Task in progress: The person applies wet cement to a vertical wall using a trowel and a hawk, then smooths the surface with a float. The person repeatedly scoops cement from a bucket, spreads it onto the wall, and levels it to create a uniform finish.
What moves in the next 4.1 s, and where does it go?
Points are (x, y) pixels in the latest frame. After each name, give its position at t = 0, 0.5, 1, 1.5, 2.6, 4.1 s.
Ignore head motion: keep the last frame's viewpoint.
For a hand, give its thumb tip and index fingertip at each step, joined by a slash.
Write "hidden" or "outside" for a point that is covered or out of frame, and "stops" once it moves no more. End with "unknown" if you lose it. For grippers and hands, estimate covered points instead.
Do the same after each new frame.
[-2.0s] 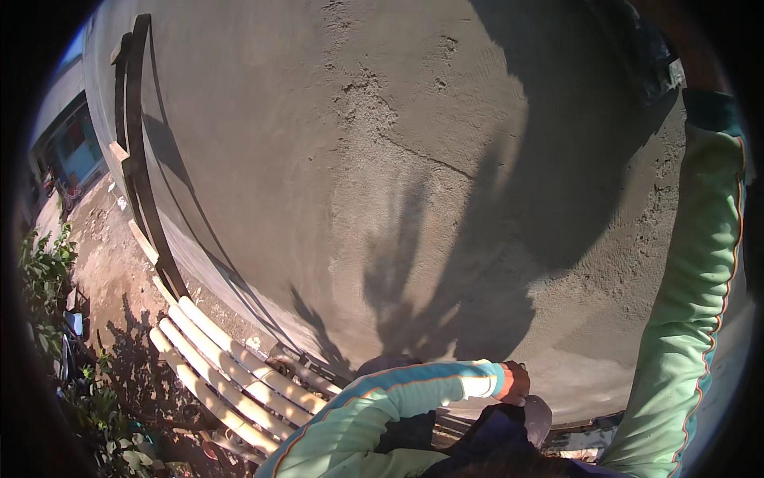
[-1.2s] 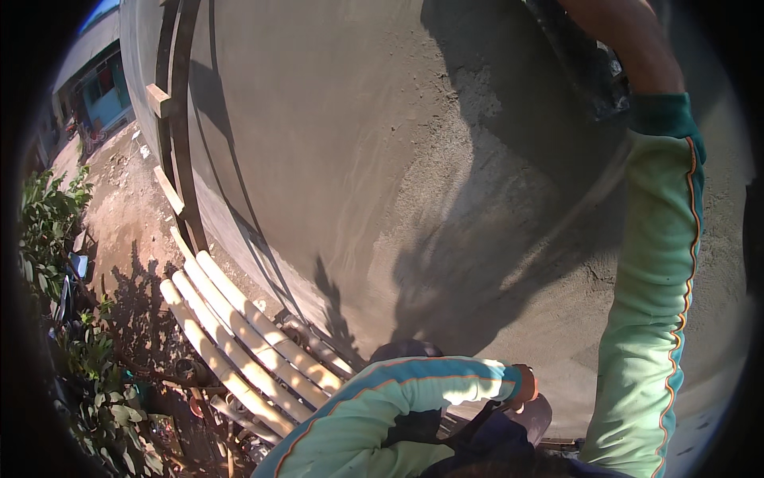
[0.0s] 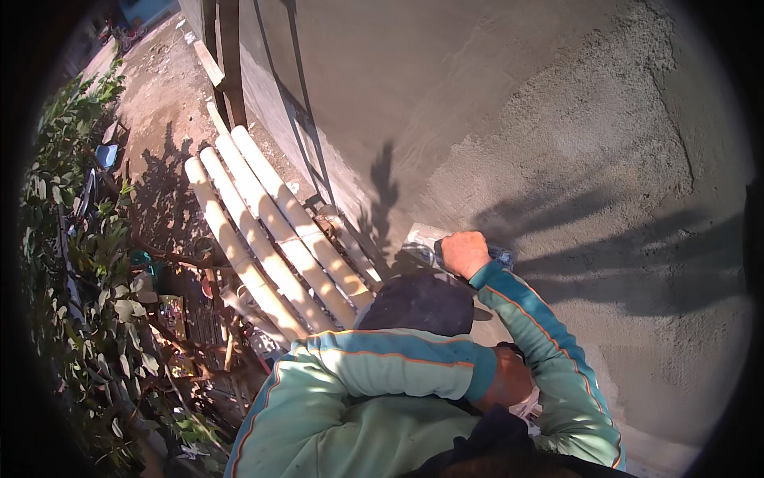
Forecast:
rectangular steel plastering float: (456, 249) (439, 248) (432, 202) hidden (466, 114) (547, 311)
left hand: (504, 410)/(516, 395) (424, 250)/(435, 257) (436, 210)/(434, 203) unknown
right hand: (454, 255)/(455, 251) (437, 271)/(441, 233) (500, 330)/(499, 310) (511, 334)/(514, 313) (528, 327)/(533, 308) (582, 414)/(583, 414)

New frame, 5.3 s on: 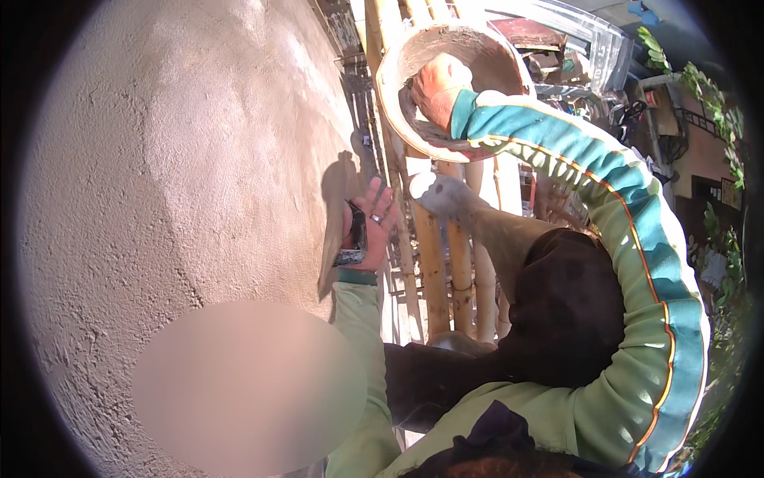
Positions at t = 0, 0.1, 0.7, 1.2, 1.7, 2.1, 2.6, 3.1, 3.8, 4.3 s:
rectangular steel plastering float: (343, 237) (336, 194) (377, 69) (380, 85) (372, 118) (387, 126) (399, 121) (401, 133) (411, 145) (403, 127)
small wooden-handled trowel: hidden (425, 107) (489, 104) (491, 97) (472, 82) (459, 79) (494, 72) (502, 120) (505, 129) (495, 149)
left hand: (338, 204)/(361, 202) (336, 167)/(358, 160) (383, 87)/(388, 85) (414, 120)/(397, 121) (376, 122)/(377, 126) (380, 138)/(390, 145) (398, 139)/(402, 146) (412, 150)/(414, 155) (436, 213)/(438, 217) (429, 142)/(417, 142)
right hand: (438, 95)/(440, 89) (458, 116)/(465, 116) (508, 109)/(512, 112) (505, 112)/(510, 116) (493, 111)/(500, 111) (480, 99)/(490, 101) (526, 93)/(529, 88) (539, 140)/(543, 142) (535, 143)/(540, 143) (515, 153)/(517, 173)

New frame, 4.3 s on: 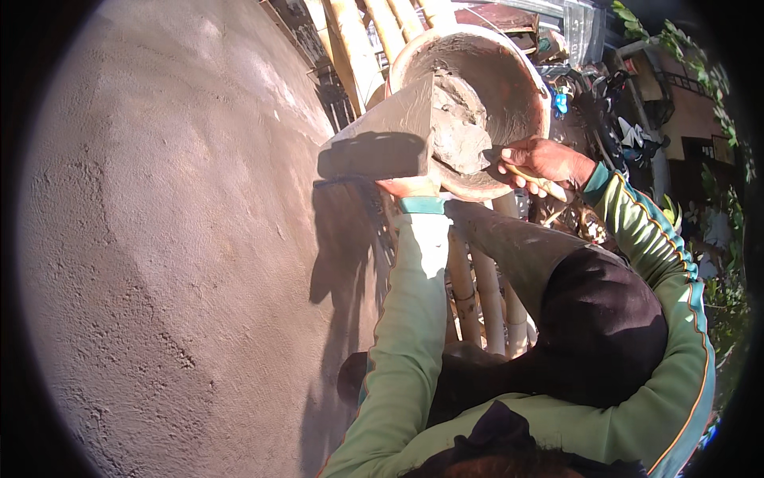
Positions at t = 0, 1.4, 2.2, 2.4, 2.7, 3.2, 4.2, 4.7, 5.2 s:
rectangular steel plastering float: (380, 137) (395, 169) (242, 280) (172, 302) (137, 260) hidden hidden hidden hidden
small wooden-handled trowel: (480, 153) (428, 96) (476, 94) stops
left hand: (410, 150)/(398, 152) (347, 174)/(341, 141) (234, 332)/(234, 260) (158, 332)/(152, 269) (169, 318)/(172, 260) (349, 386)/(346, 371) (387, 370)/(370, 356) (377, 345)/(366, 337) (372, 351)/(366, 342)
right hand: (503, 151)/(508, 173) (473, 137)/(461, 97) (269, 206)/(212, 214) (131, 227)/(99, 248) (115, 203)/(95, 220) unknown

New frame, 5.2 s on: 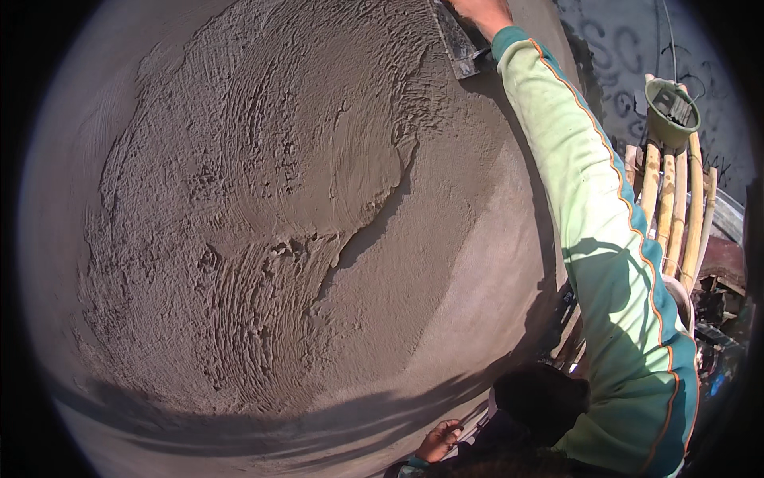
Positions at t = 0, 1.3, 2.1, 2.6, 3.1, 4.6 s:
rectangular steel plastering float: (460, 30) (289, 346) (532, 135) (472, 48) (310, 333) (471, 100)
left hand: (457, 431)/(459, 424) (471, 411)/(472, 397) (398, 449)/(392, 447) (399, 440)/(396, 439) (398, 440)/(399, 438) (382, 461)/(389, 461)
right hand: outside (300, 364)/(267, 349) (530, 125)/(535, 123) (464, 21)/(459, 9) (317, 366)/(289, 352) (485, 105)/(492, 88)

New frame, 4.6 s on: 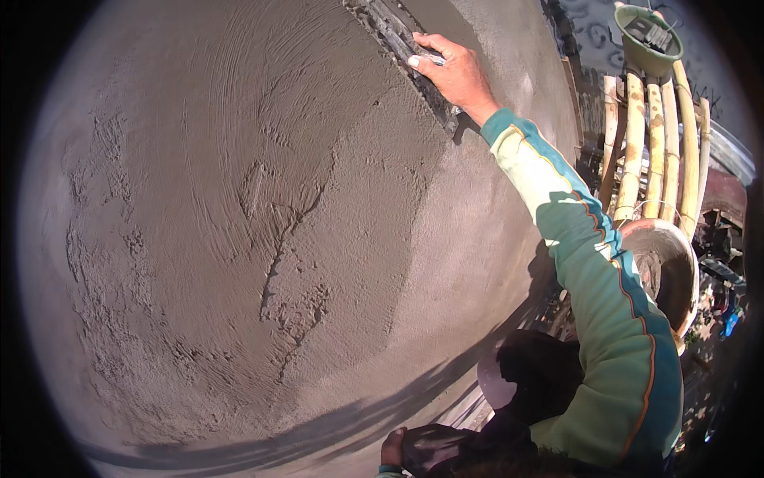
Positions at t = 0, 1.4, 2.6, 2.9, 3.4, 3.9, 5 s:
rectangular steel plastering float: (406, 54) (271, 238) (430, 30) (231, 263) (309, 300) (306, 226) (460, 83)
right hand: (422, 56)/(429, 36) (303, 244)/(274, 222) (415, 8)/outside (266, 270)/(235, 232) (345, 306)/(311, 290) (344, 241)/(317, 218) (460, 85)/(455, 68)

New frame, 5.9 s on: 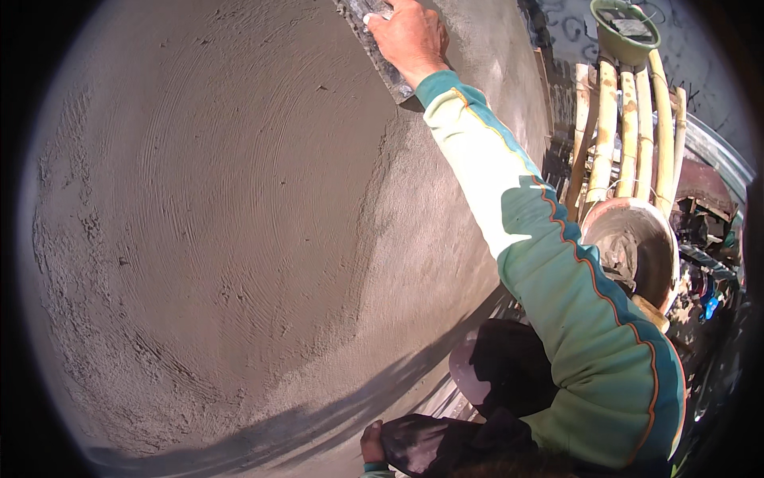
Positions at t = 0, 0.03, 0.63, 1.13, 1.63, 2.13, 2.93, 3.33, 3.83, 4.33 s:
rectangular steel plastering float: (380, 42) (393, 46) (471, 108) (180, 258) (173, 27) (446, 42) (294, 342) (197, 85) (460, 75) (360, 84)
left hand: (376, 428)/(382, 425) (377, 429)/(382, 425) (373, 430)/(377, 427) (386, 423)/(389, 420) (384, 411)/(392, 412) (382, 421)/(388, 423) (386, 411)/(393, 412) (382, 407)/(387, 408) (379, 422)/(382, 422) (382, 424)/(384, 422)
right hand: (373, 20)/outside (388, 23)/(401, 4) (469, 90)/(471, 90) (218, 257)/(190, 218) (196, 46)/(199, 7) (444, 37)/(452, 35) (313, 353)/(284, 347) (229, 113)/(218, 68) (462, 65)/(470, 62) (363, 109)/(355, 87)

